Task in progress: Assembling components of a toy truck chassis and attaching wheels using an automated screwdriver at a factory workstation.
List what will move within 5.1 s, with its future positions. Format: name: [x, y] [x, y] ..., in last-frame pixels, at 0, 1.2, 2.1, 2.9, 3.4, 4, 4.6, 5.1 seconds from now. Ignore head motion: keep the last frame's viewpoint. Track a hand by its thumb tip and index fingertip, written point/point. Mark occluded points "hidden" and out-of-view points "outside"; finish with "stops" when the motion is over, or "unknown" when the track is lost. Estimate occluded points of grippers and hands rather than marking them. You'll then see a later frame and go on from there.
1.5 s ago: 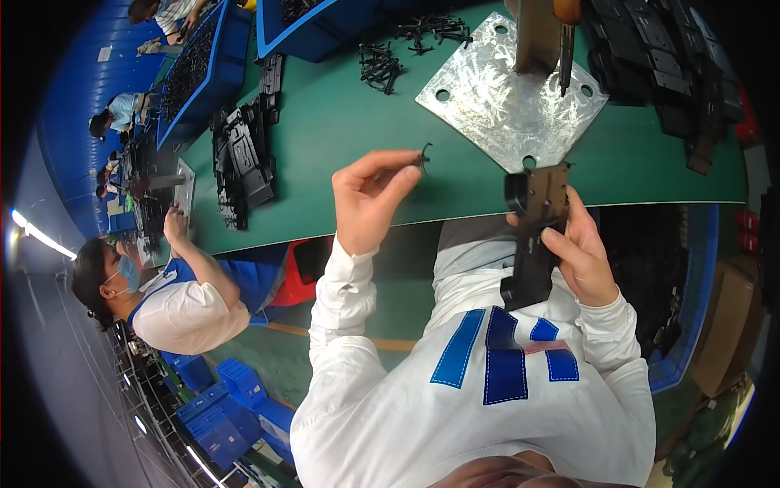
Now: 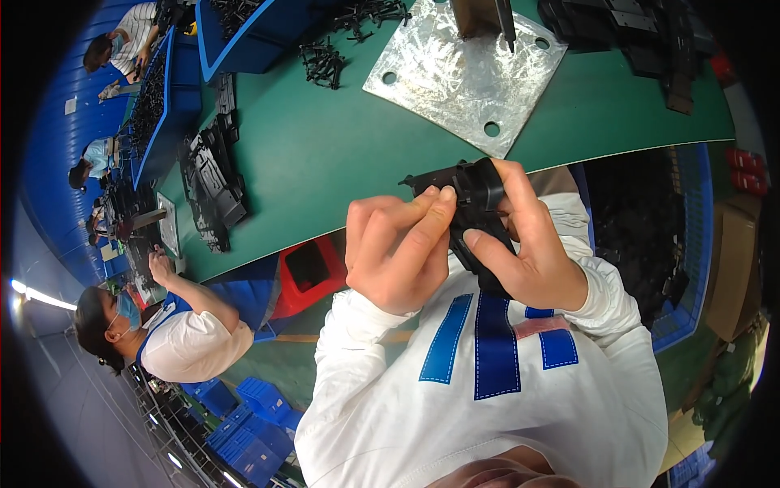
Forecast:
black plastic toy truck chassis: [475, 222] [474, 231] [479, 230] [481, 225] [491, 230] [485, 237] [497, 232] [500, 225]
left hand: [429, 214]/[449, 193] [422, 230]/[453, 205] [430, 222]/[457, 200] [435, 222]/[472, 193] [466, 221]/[449, 193] [451, 236]/[451, 205] [474, 237]/[455, 174] [473, 239]/[469, 213]
right hand: [478, 230]/[475, 163] [481, 237]/[477, 159] [483, 238]/[483, 170] [486, 233]/[489, 167] [492, 211]/[506, 173] [488, 248]/[508, 195] [504, 208]/[512, 170] [496, 224]/[504, 183]

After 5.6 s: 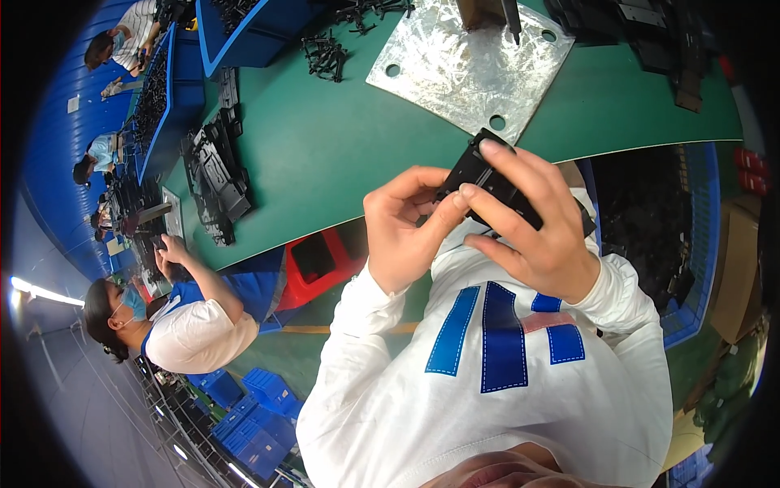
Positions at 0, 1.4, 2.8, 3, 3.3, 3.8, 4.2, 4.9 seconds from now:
black plastic toy truck chassis: [506, 195] [551, 139] stops
left hand: [467, 199]/[462, 181] [481, 85]/[472, 72] [480, 88]/[473, 84] stops
right hand: [485, 232]/[474, 186] [549, 76]/[495, 76] unknown

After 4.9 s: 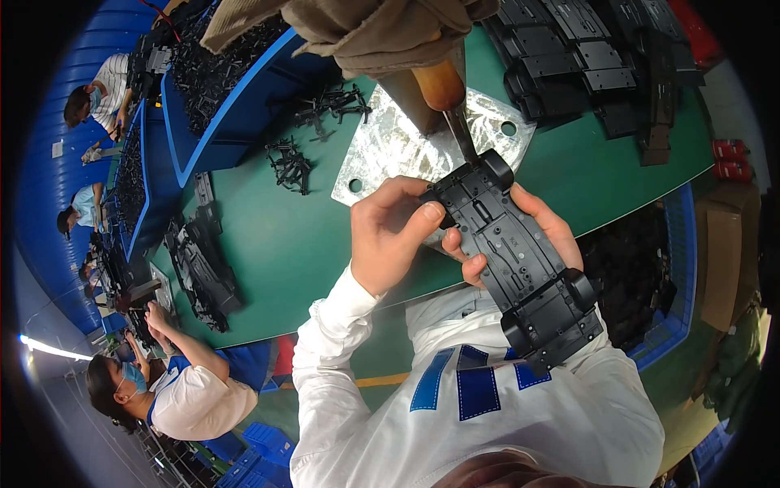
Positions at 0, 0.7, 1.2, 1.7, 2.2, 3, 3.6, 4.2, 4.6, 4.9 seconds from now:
black plastic toy truck chassis: [512, 255] [512, 254] [513, 254] [515, 245] [523, 240] stops
left hand: [438, 209]/[431, 198] [439, 209]/[433, 198] [439, 209]/[433, 198] [447, 213]/[439, 191] [460, 202]/[451, 172] [468, 202]/[455, 171] stops

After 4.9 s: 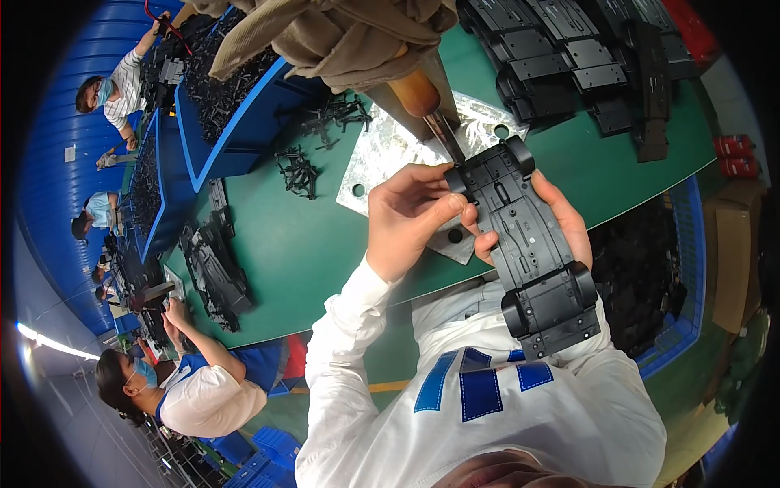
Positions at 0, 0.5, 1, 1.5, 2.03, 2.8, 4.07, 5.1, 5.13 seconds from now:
black plastic toy truck chassis: [523, 239] [522, 239] [523, 239] [523, 240] [524, 240] [514, 235] [502, 240] [495, 228] [494, 228]
left hand: [460, 202]/[452, 172] [459, 201]/[450, 172] [460, 202]/[451, 173] [461, 202]/[452, 173] [462, 203]/[451, 174] [456, 198]/[445, 166] [445, 191]/[453, 174] [437, 183]/[429, 157] [435, 182]/[428, 157]

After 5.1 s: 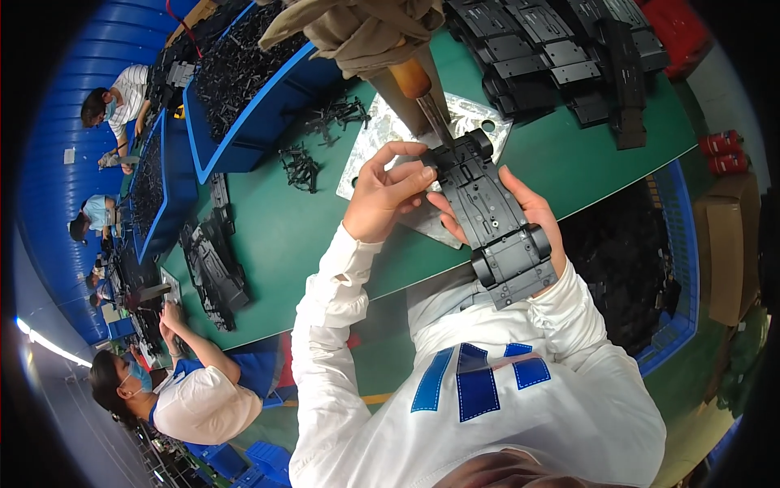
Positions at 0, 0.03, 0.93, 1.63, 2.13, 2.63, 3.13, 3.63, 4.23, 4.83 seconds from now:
black plastic toy truck chassis: [485, 213] [485, 213] [475, 209] [468, 211] stops
left hand: [430, 172]/[423, 152] [429, 171]/[422, 152] [411, 170]/[406, 153] [396, 168]/[398, 153] [402, 172]/[398, 156] stops
right hand: [508, 169]/[453, 175] [507, 169]/[453, 175] [492, 167]/[441, 172] [480, 169]/[434, 173] [479, 172]/[436, 176] [479, 169]/[432, 173] stops

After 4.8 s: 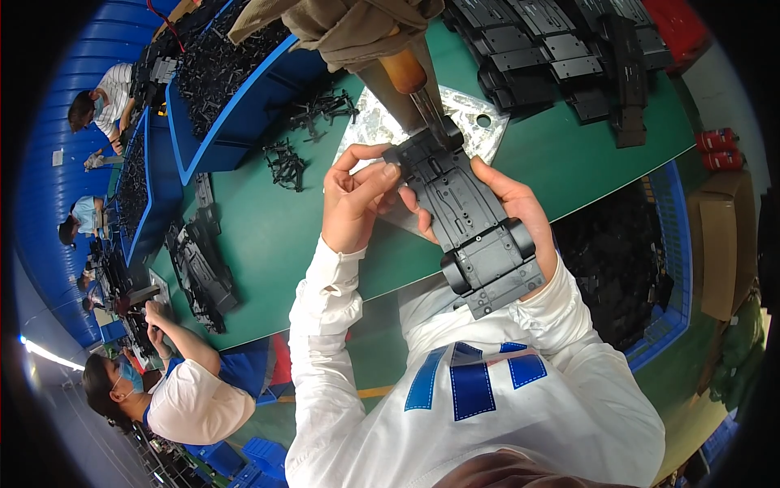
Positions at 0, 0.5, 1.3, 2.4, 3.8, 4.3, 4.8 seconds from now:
black plastic toy truck chassis: [462, 211] [464, 211] [463, 212] [462, 212] [492, 198] stops
left hand: [393, 171]/[389, 153] [394, 173]/[389, 154] [393, 170]/[389, 153] [393, 172]/[389, 154] [424, 157]/[415, 138] stops
right hand: [477, 162]/[422, 169] [478, 164]/[426, 176] [476, 162]/[425, 169] [477, 164]/[425, 168] [511, 150]/[457, 157] stops

